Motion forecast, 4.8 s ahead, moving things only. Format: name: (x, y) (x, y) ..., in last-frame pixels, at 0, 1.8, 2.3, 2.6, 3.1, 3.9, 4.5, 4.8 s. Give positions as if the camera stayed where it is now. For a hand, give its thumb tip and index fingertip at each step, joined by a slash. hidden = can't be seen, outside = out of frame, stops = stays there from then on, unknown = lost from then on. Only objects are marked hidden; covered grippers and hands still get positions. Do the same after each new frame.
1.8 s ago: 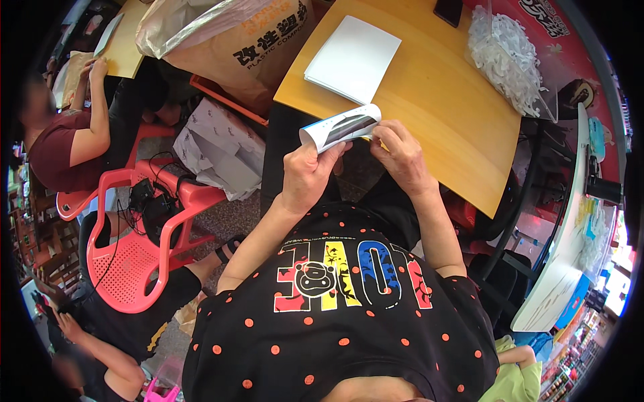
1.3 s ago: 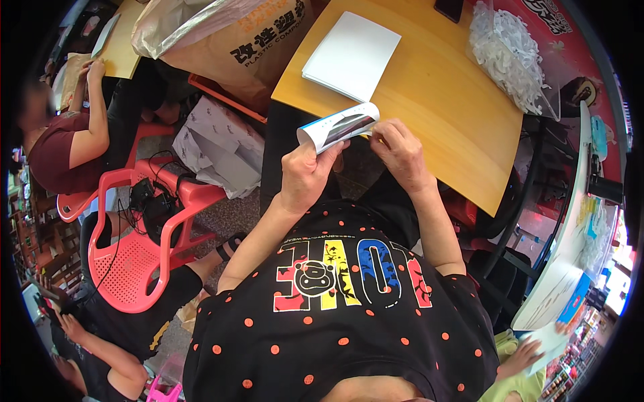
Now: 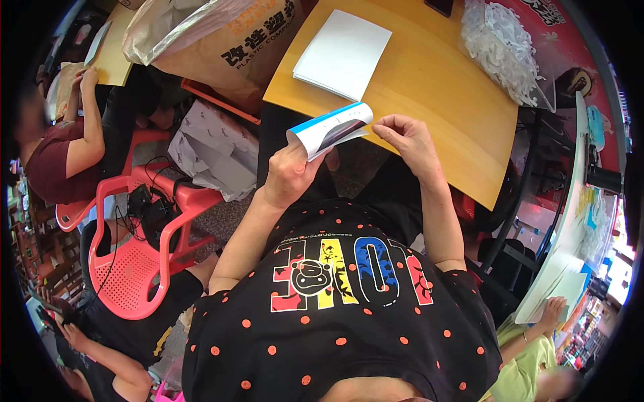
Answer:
printed paper umbrella sleeve: (330, 130) (339, 110) (342, 115) (345, 122) (344, 121) (332, 138) hidden hidden
left hand: (325, 148)/(326, 131) (321, 116)/(332, 112) (326, 121)/(337, 115) (331, 127)/(340, 123) (350, 128)/(337, 120) (295, 136)/(294, 142) (227, 85)/(224, 75) (277, 134)/(280, 126)
right hand: (375, 127)/(374, 131) (387, 120)/(391, 114) (385, 119)/(386, 121) (375, 126)/(369, 119) (364, 128)/(361, 122) (377, 127)/(371, 136) (356, 99)/(361, 76) (357, 102)/(355, 93)

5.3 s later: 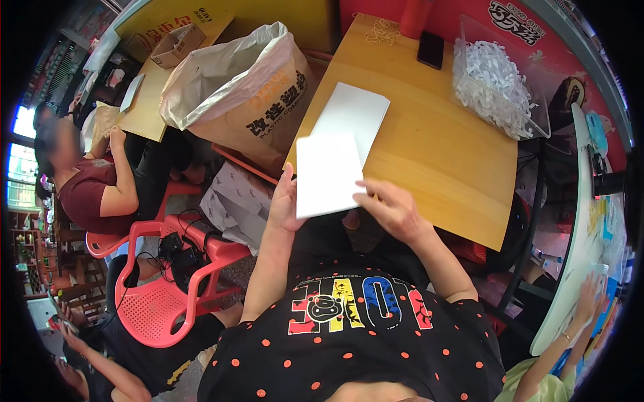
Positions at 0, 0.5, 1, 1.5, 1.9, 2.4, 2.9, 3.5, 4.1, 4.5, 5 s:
printed paper umbrella sleeve: (329, 175) (349, 205) (356, 194) (353, 193) (353, 190) (353, 191) (352, 194) (346, 191) (341, 188) (341, 179) (340, 181)
left hand: (291, 167)/(323, 168) (334, 218)/(348, 205) (319, 209)/(328, 201) (332, 212)/(342, 197) (336, 204)/(343, 195) (336, 202)/(345, 194) (332, 198)/(345, 193) (335, 200)/(341, 193) (337, 203)/(338, 193) (340, 196)/(339, 183) (340, 197)/(338, 185)
right hand: (369, 206)/(361, 195) (388, 197)/(384, 200) (390, 190)/(388, 187) (386, 191)/(392, 192) (385, 190)/(392, 190) (386, 188)/(386, 184) (382, 190)/(381, 186) (374, 192)/(374, 186) (377, 202)/(378, 197) (375, 193)/(376, 187) (375, 190)/(375, 185)

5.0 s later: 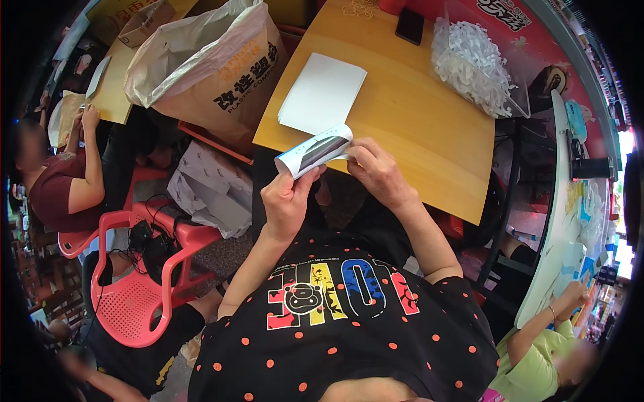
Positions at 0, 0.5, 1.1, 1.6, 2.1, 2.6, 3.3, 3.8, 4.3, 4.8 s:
printed paper umbrella sleeve: (315, 152) (315, 153) (320, 160) (307, 156) (311, 158) (311, 145) (317, 143) (319, 150) (324, 149) (203, 76)
left hand: (315, 168)/(313, 156) (315, 171)/(312, 158) (314, 179)/(311, 166) (300, 179)/(302, 167) (303, 180)/(304, 169) (306, 166)/(304, 152) (298, 147)/(307, 143) (304, 153)/(312, 151) (320, 156)/(317, 150) (176, 98)/(189, 96)
right hand: (352, 161)/(352, 156) (350, 161)/(355, 158) (355, 164)/(351, 164) (350, 182)/(352, 186) (348, 156)/(349, 158) (381, 179)/(385, 177) (354, 147)/(358, 142) (348, 150)/(344, 148) (339, 152)/(335, 149) (372, 121)/(358, 121)

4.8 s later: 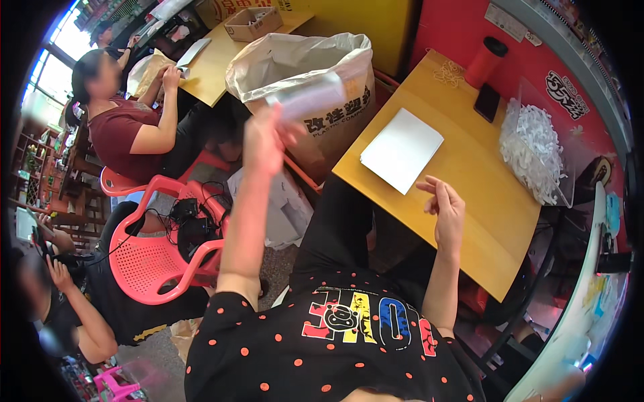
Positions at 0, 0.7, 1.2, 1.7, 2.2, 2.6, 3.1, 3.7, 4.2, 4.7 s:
printed paper umbrella sleeve: (402, 150) (402, 149) (378, 200) (390, 197) (393, 200) (387, 199) (387, 201) (387, 204) (377, 196) (378, 196)
left hand: (278, 107)/(289, 110) (318, 163)/(328, 166) (356, 200)/(366, 192) (347, 203)/(354, 190) (364, 213)/(377, 209) (366, 210)/(371, 204) (363, 206)/(375, 204) (370, 209)/(380, 206) (366, 208)/(371, 201) (370, 212)/(370, 202)
right hand: (438, 183)/(426, 180) (404, 191)/(401, 179) (416, 215)/(414, 215) (419, 202)/(417, 199) (418, 204)/(421, 203) (412, 204)/(416, 204) (412, 207)/(413, 204) (410, 206)/(411, 203) (409, 210)/(414, 201) (407, 216)/(407, 209)

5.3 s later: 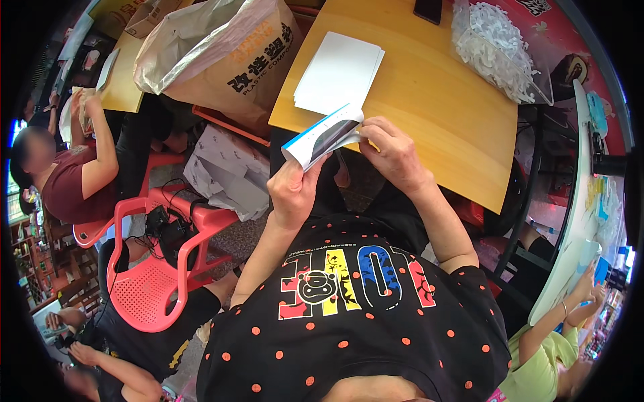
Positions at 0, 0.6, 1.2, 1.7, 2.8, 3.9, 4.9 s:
printed paper umbrella sleeve: (323, 136) (324, 144) (319, 142) (319, 145) (309, 130) (328, 130) (181, 43)
right hand: (364, 143)/(365, 138) (362, 145)/(360, 143) (359, 143)/(358, 142) (357, 149)/(360, 153) (520, 25)/(524, 26) (351, 129)/(352, 121) (385, 102)/(369, 99)

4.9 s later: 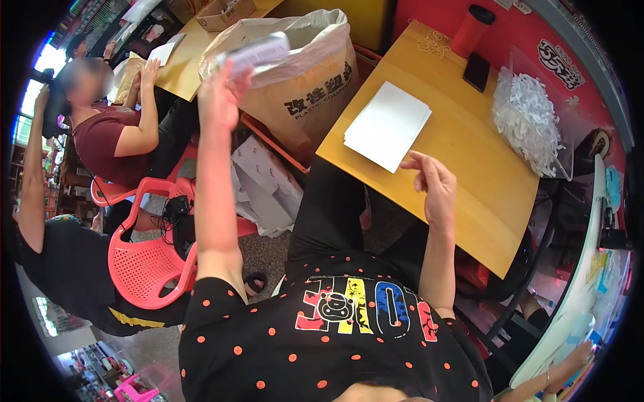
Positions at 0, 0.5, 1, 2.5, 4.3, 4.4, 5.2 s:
printed paper umbrella sleeve: (388, 126) (386, 123) (387, 124) (371, 184) (364, 186) stops
left hand: (231, 69)/(234, 66) (294, 150)/(298, 144) (329, 159)/(347, 165) (350, 200)/(360, 188) (348, 189)/(356, 186) (348, 189)/(356, 186) (354, 197)/(355, 188)
right hand: (423, 159)/(410, 153) (389, 168)/(390, 155) (392, 173)/(390, 163) (398, 186)/(400, 184) (390, 190)/(390, 187) (389, 190)/(390, 187) (389, 200)/(392, 196)

